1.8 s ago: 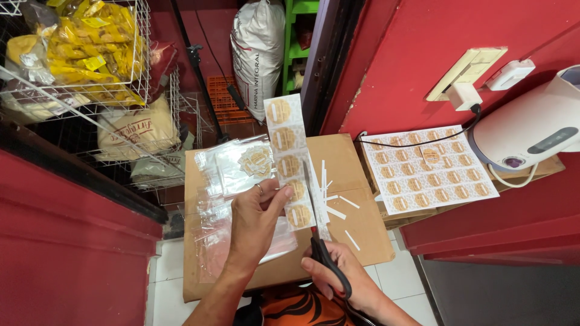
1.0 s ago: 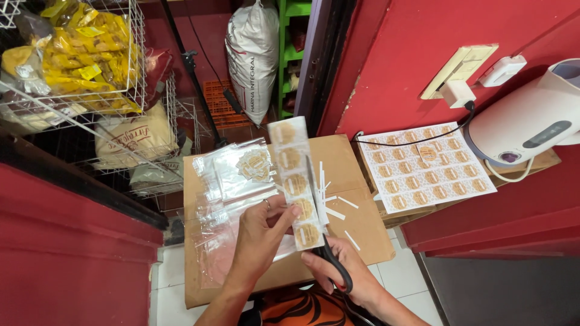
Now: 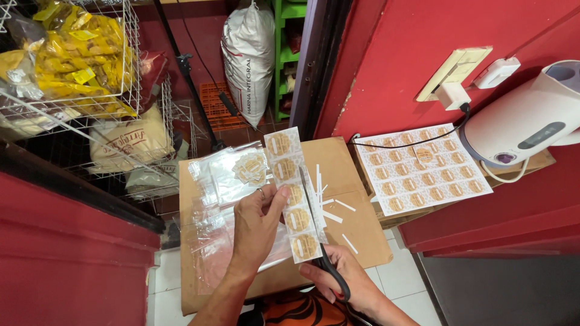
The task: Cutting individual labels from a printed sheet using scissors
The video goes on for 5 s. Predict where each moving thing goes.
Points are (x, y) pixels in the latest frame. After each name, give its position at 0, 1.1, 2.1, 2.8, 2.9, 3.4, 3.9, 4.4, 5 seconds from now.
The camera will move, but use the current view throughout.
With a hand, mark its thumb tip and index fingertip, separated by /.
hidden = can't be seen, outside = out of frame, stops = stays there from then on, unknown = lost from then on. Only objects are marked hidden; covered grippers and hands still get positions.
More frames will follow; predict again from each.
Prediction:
black and red scissors: (320, 243) (322, 231) (324, 229) (361, 182) (354, 180) (302, 233) stops
strip of gold printed labels: (293, 195) (304, 217) (310, 225) (278, 241) (262, 251) (221, 227) stops
left hand: (286, 193)/(290, 200) (300, 214)/(301, 229) (304, 222)/(308, 228) (302, 264)/(305, 236) (305, 243)/(308, 226) (259, 208)/(270, 208) (261, 215)/(272, 213) stops
right hand: (304, 270)/(312, 276) (309, 255)/(308, 262) (312, 250)/(308, 256) (328, 200)/(331, 193) (314, 210)/(317, 201) (302, 270)/(296, 271) (298, 269)/(295, 271) stops

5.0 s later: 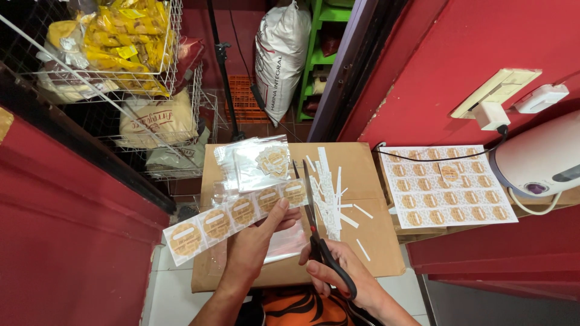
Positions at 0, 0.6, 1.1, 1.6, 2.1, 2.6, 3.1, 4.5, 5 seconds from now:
black and red scissors: (314, 229) (318, 231) (331, 231) (348, 173) (335, 209) (322, 219) (322, 217) (320, 218) (316, 220)
strip of gold printed labels: (241, 212) (252, 210) (267, 205) (317, 163) (324, 162) (348, 170) (352, 176) (345, 178) (332, 184)
left hand: (283, 205)/(292, 206) (291, 206)/(300, 209) (302, 207)/(311, 213) (309, 213)/(293, 205) (281, 177)/(279, 168) (296, 184)/(297, 183) (301, 186)/(301, 184) (301, 191)/(300, 185) (294, 193)/(294, 191)
right hand: (308, 265)/(303, 266) (309, 263)/(311, 270) (347, 242)/(320, 273) (320, 205)/(328, 185) (324, 233)/(322, 231) (316, 246)/(314, 258) (316, 245)/(311, 255) (311, 246)/(316, 258) (306, 249)/(317, 264)

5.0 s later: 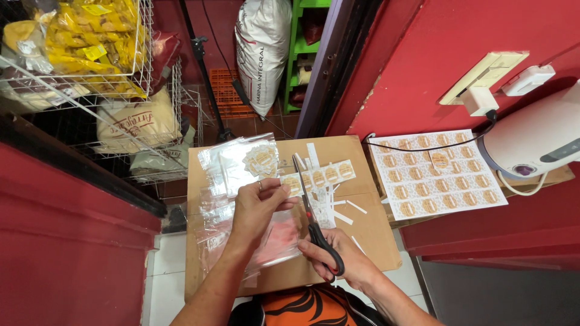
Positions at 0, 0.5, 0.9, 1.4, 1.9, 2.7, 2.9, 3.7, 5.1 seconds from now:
black and red scissors: (309, 215) (343, 208) (348, 215) (337, 237) (325, 222) (324, 222) (323, 222) (342, 203) (318, 226)
strip of gold printed labels: (328, 175) (328, 175) (328, 175) (321, 166) (345, 176) (344, 184) (344, 184) (325, 186) (325, 186)
single gold label: (291, 185) (261, 163) hidden hidden hidden hidden hidden hidden hidden
left hand: (285, 190)/(286, 187) (255, 162)/(249, 166) (295, 187)/(275, 171) (287, 171)/(280, 163) (304, 190)/(296, 188) (305, 196)/(297, 194) (305, 195)/(297, 193) (299, 204)/(297, 190) (297, 194)/(294, 192)
right hand: (301, 245)/(313, 260) (340, 235)/(334, 249) (344, 241)/(340, 255) (336, 270)/(333, 277) (320, 256)/(316, 263) (316, 253)/(317, 266) (314, 252)/(318, 266) (329, 235)/(324, 235) (316, 261)/(310, 264)

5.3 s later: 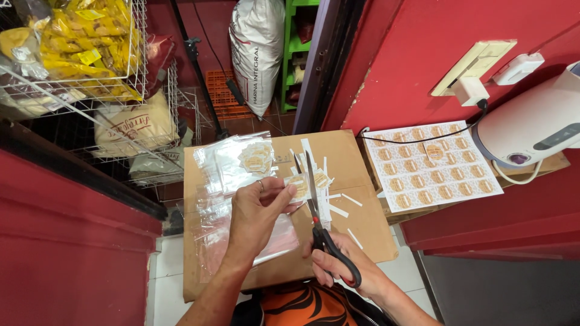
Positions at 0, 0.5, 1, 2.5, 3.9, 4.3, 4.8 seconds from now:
black and red scissors: (315, 220) (315, 220) (318, 222) (317, 209) (360, 203) (341, 239) (325, 233)
strip of gold printed labels: (319, 180) (319, 180) (319, 180) (319, 180) (312, 191) (295, 157) (330, 188)
single gold label: (297, 187) (297, 187) (301, 189) (295, 183) (264, 156) hidden hidden
left hand: (293, 191)/(290, 189) (293, 191)/(290, 189) (297, 193)/(294, 192) (290, 185)/(288, 183) (293, 197)/(290, 197) (275, 166)/(271, 155) (304, 194)/(304, 188)
right hand: (314, 254)/(307, 259) (312, 254)/(306, 258) (311, 251)/(311, 262) (310, 239)/(315, 249) (371, 219)/(344, 237) (343, 275)/(332, 277) (323, 267)/(317, 274)

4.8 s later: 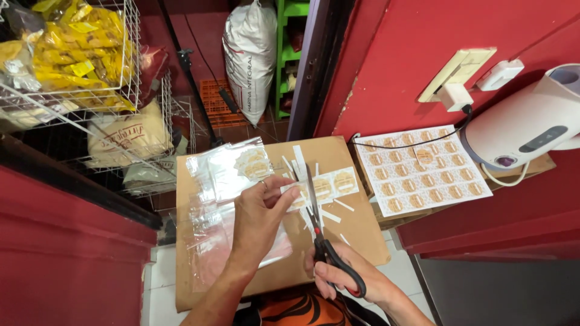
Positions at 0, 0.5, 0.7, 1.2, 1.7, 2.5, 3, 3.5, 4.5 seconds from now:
black and red scissors: (318, 232) (333, 218) (327, 221) (323, 221) (322, 222) (320, 221) (353, 173) (347, 189) (314, 227)
strip of gold printed labels: (321, 187) (312, 151) (329, 167) (332, 193) (333, 195) hidden hidden hidden hidden
single gold label: hidden hidden hidden hidden hidden (302, 191) (310, 209) (310, 207) (291, 197)
left hand: (296, 194)/(296, 187) (291, 162)/(289, 150) (297, 173)/(295, 166) (304, 190)/(302, 181) (305, 191)/(302, 182) (304, 191)/(300, 181) (304, 197)/(301, 197) (302, 209)/(302, 208) (291, 199)/(288, 193)
right hand: (317, 266)/(310, 273) (326, 246)/(323, 254) (324, 254)/(317, 259) (319, 253)/(317, 261) (317, 252)/(318, 261) (312, 251)/(318, 261) (317, 209)/(326, 194) (310, 225)/(319, 212) (314, 263)/(306, 265)

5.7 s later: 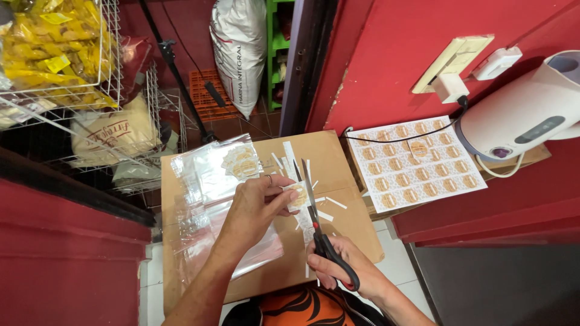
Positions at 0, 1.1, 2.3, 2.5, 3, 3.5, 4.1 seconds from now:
black and red scissors: (316, 225) (319, 228) (318, 229) (318, 228) (330, 223) (342, 218) (350, 208)
strip of gold printed labels: hidden hidden hidden hidden (281, 204) (281, 204) (259, 170)
single gold label: (296, 196) (298, 195) (300, 197) (299, 197) (223, 169) (248, 165) hidden
left hand: (295, 196)/(296, 192) (297, 196)/(297, 190) (299, 198)/(297, 193) (298, 198)/(296, 193) (225, 169)/(219, 165) (267, 184)/(243, 197) (249, 176)/(251, 186)
right hand: (311, 259)/(311, 262) (313, 259)/(315, 267) (311, 262)/(313, 265) (311, 262)/(315, 267) (360, 222)/(319, 238) (367, 221)/(332, 253) (338, 240)/(326, 243)

